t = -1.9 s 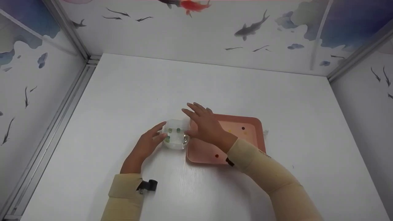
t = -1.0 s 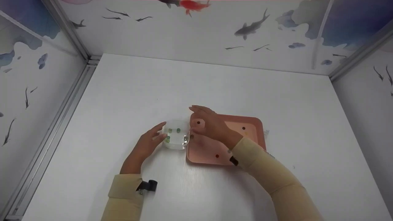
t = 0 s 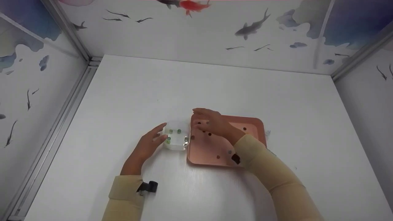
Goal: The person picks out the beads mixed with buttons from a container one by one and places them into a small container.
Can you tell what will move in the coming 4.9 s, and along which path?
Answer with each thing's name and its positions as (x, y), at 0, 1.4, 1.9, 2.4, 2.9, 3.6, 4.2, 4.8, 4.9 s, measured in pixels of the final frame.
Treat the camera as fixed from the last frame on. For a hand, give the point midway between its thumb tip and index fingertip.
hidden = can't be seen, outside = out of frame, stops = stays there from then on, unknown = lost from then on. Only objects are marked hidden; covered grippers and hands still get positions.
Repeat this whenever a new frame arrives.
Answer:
right hand: (197, 119) (196, 129) (196, 131) (195, 132) (194, 134) (193, 134) (195, 133) (196, 131) (197, 130)

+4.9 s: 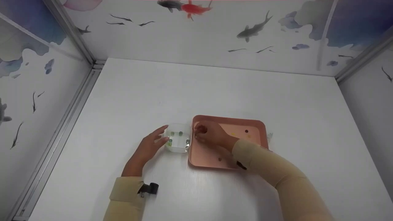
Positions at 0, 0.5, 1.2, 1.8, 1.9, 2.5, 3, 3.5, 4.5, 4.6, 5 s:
green glass bead: (196, 137) (198, 129) (198, 121) (193, 118) (193, 118) (189, 120) (187, 121) (184, 123) (181, 126) stops
right hand: (199, 133) (200, 126) (201, 118) (198, 117) (197, 116) (193, 117) (191, 119) (189, 121) (184, 124) stops

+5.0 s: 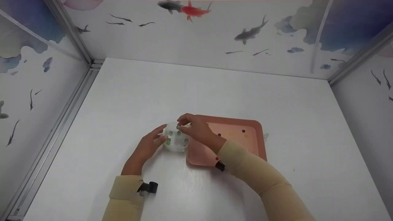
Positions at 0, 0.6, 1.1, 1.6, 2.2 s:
green glass bead: (178, 127) (177, 129) (176, 131) (176, 132) (178, 139)

